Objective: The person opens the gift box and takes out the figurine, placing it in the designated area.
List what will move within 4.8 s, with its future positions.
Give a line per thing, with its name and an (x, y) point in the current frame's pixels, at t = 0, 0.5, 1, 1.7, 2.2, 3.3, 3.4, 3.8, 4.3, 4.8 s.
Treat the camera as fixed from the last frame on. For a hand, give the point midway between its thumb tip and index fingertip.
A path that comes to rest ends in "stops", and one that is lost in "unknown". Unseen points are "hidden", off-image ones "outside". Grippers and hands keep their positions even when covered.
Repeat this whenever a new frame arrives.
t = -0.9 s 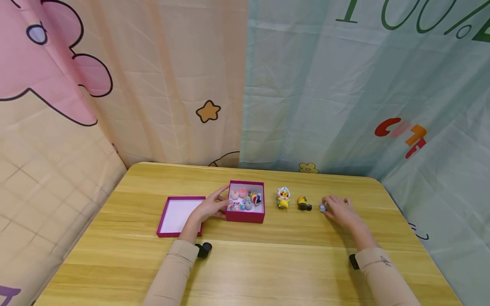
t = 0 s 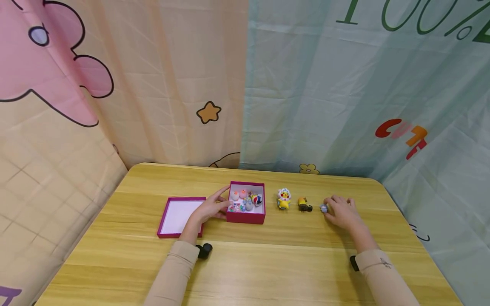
right hand: (324, 210) (324, 210) (324, 209) (321, 208) (313, 198) (253, 195) (250, 197) (241, 205) (238, 207) (237, 209)

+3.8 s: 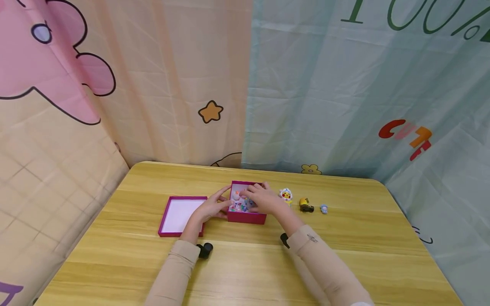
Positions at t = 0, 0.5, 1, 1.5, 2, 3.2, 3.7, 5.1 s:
pink and green figurine: (238, 207) (238, 207) (238, 207) (237, 206) (236, 206) (258, 194) (282, 195) (331, 205)
right hand: (242, 205) (239, 207) (239, 208) (238, 207) (235, 206) (257, 194) (280, 196) (331, 204)

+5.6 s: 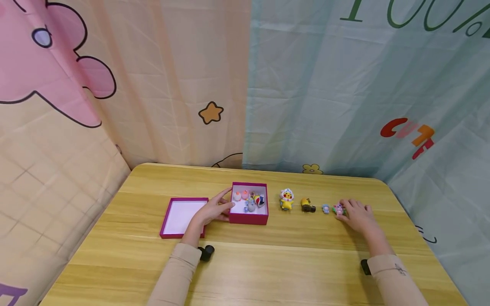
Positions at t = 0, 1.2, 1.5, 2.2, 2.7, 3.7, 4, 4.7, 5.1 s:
right hand: (338, 210) (339, 212) (339, 212) (315, 191) (281, 191) (247, 200) (245, 204) stops

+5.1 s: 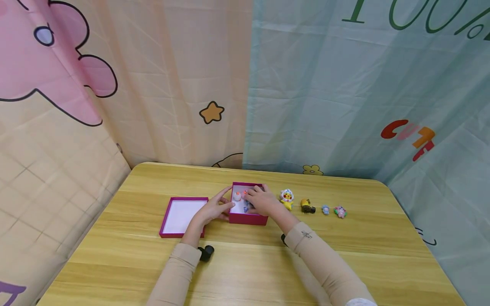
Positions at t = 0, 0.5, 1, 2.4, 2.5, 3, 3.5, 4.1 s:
gray and blue figurine: (248, 207) (248, 207) (248, 207) (259, 202) (264, 202) (280, 209) (286, 224) (286, 229)
right hand: (243, 207) (243, 208) (242, 209) (257, 200) (260, 201) (275, 209) (281, 223) (283, 229)

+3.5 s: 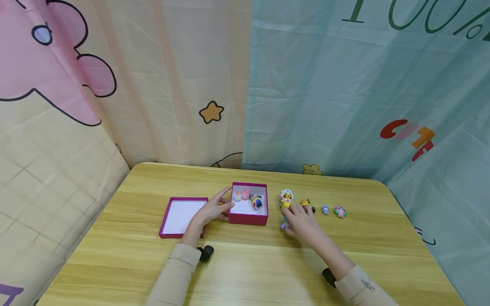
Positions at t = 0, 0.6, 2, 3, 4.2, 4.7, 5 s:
right hand: (281, 223) (282, 229) (280, 222) (254, 200) stops

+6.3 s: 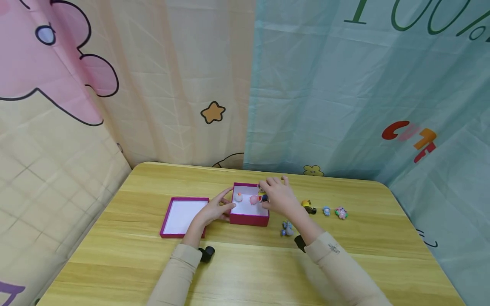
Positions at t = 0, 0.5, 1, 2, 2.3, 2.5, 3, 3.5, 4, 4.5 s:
red, blue and yellow figurine: (263, 197) (283, 200) (301, 207) (310, 227) (309, 231) (309, 231) (310, 231) (309, 230) (309, 232) hidden
right hand: (260, 197) (279, 198) (297, 208) (308, 228) (307, 229) (307, 229) (309, 232) (309, 230) (298, 214) (272, 200)

